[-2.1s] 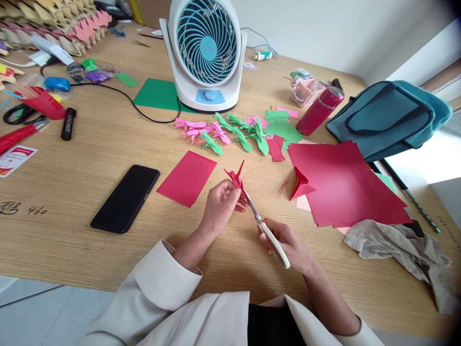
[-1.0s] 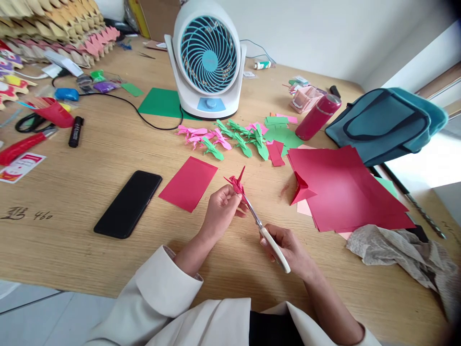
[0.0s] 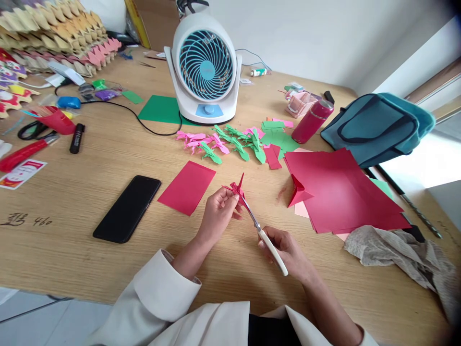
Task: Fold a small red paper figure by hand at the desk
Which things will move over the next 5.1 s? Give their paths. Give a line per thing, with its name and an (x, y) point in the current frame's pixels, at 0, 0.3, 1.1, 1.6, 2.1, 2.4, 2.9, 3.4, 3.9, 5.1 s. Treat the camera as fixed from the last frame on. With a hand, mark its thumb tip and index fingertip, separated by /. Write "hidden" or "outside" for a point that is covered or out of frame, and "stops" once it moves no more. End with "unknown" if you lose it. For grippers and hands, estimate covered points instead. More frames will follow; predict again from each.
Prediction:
white-handled scissors: (261, 233) (261, 232) (260, 232) (264, 237) (338, 211) (340, 210) (344, 212) stops
small red folded paper figure: (238, 190) (238, 191) (239, 192) (233, 189) (238, 193) (244, 199) (254, 211) stops
left hand: (241, 196)/(238, 200) (240, 196)/(238, 200) (242, 197)/(239, 201) (236, 192)/(234, 197) (241, 196)/(239, 200) (245, 203)/(244, 207) (252, 216)/(252, 220) (252, 216)/(252, 219) (252, 214)/(251, 220) (258, 213)/(254, 216)
right hand: (256, 242)/(264, 250) (256, 242)/(266, 251) (255, 243)/(268, 251) (259, 249)/(272, 257) (333, 220)/(342, 226) (337, 217)/(346, 221) (256, 214)/(256, 218) (255, 214)/(260, 218) (254, 214)/(255, 215) (254, 215)/(253, 216)

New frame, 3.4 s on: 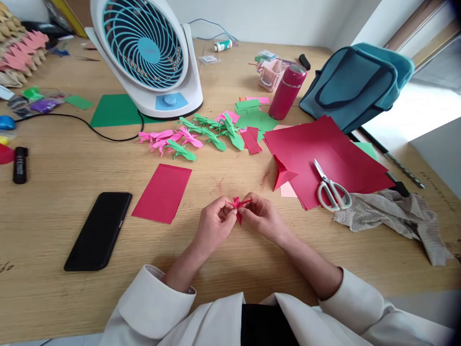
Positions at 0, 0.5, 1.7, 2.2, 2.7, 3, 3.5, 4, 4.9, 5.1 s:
small red folded paper figure: (237, 205) (239, 204) (239, 205) (241, 210) (239, 209) (240, 208) (239, 209) (240, 211) (241, 212) (240, 215)
left hand: (235, 211)/(235, 214) (235, 208)/(235, 215) (239, 206)/(237, 210) (240, 211)/(237, 211) (239, 210)/(236, 213) (241, 209)/(238, 211) (240, 209)/(238, 213) (241, 212)/(237, 215) (245, 215)/(237, 217) (244, 211)/(235, 215)
right hand: (236, 209)/(243, 211) (236, 209)/(239, 209) (237, 210)/(236, 211) (237, 216)/(239, 219) (236, 215)/(237, 217) (238, 213)/(240, 218) (237, 215)/(237, 216) (239, 215)/(243, 220) (235, 221)/(243, 224) (237, 219)/(239, 216)

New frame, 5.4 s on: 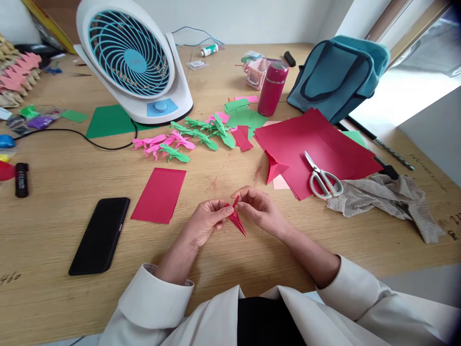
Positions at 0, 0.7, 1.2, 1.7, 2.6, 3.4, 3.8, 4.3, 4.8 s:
small red folded paper figure: (235, 216) (235, 218) (235, 218) (236, 218) (236, 210) (235, 207) (233, 208) (228, 211) (229, 211)
right hand: (237, 203)/(234, 201) (236, 204)/(236, 205) (238, 201)/(236, 206) (236, 204)/(236, 206) (240, 208)/(236, 210) (241, 197)/(238, 210) (237, 205)/(239, 210) (237, 209)/(241, 213) (237, 209)/(242, 213)

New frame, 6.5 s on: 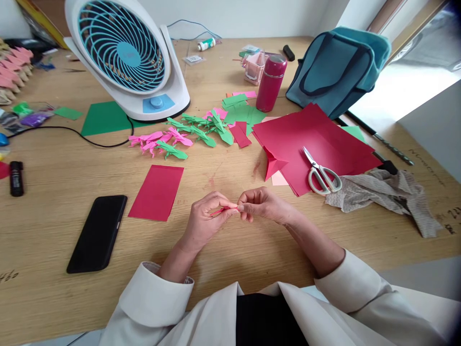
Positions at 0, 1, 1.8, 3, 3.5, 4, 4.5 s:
left hand: (238, 209)/(236, 209) (237, 206)/(234, 209) (237, 205)/(237, 206) (230, 202)/(230, 207) (235, 204)/(231, 207) stops
right hand: (236, 208)/(238, 213) (235, 207)/(239, 211) (234, 205)/(239, 208) (240, 200)/(240, 203) (240, 202)/(237, 205) (239, 202)/(238, 206) (239, 204)/(240, 208)

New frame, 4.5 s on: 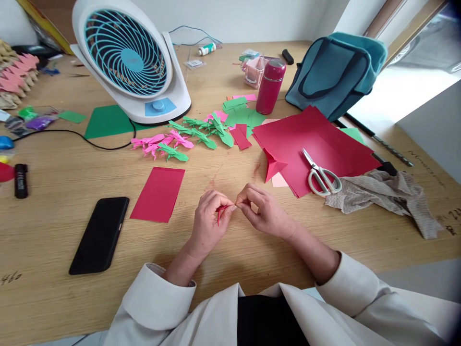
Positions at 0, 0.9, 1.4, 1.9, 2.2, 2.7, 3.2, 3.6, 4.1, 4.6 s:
small red folded paper figure: (221, 210) (225, 206) (232, 204) (235, 214) (236, 211) (230, 200) (231, 200) (231, 201) (230, 202) (224, 201)
left hand: (235, 204)/(232, 211) (237, 206)/(238, 204) (223, 201)/(227, 186) (231, 217)/(240, 200) (230, 209)/(234, 202) (227, 202)/(231, 192) (227, 202)/(224, 184) (231, 203)/(231, 194) (232, 205)/(235, 200) (228, 197)/(225, 195)
right hand: (240, 205)/(240, 209) (229, 214)/(233, 217) (234, 207)/(237, 215) (236, 213)/(237, 222) (239, 211)/(236, 223) (233, 206)/(233, 206) (229, 208)/(233, 206) (228, 207)/(233, 212) (230, 209)/(233, 214) (228, 209)/(231, 216)

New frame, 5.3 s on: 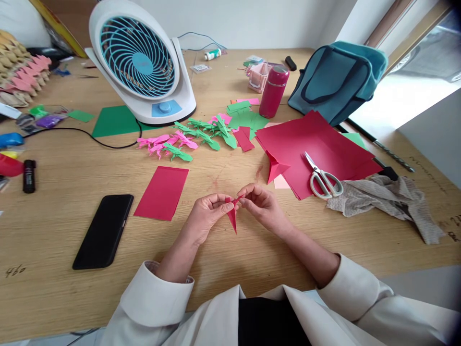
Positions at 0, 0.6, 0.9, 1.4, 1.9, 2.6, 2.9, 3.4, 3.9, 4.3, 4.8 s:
left hand: (237, 205)/(234, 203) (236, 204)/(236, 205) (235, 204)/(236, 206) (238, 208)/(239, 208) (239, 208)/(237, 201) (239, 207)/(237, 210) (240, 206)/(237, 210) (240, 207)/(237, 210) (239, 207)/(237, 211) (239, 208)/(238, 211) (241, 211)/(240, 213)
right hand: (240, 200)/(240, 198) (237, 202)/(241, 202) (237, 202)/(240, 205) (240, 204)/(242, 208) (241, 203)/(241, 206) (241, 202)/(244, 207) (241, 202)/(245, 206) (241, 202)/(245, 207) (240, 203)/(243, 208) (240, 207)/(243, 209) (242, 210)/(243, 213)

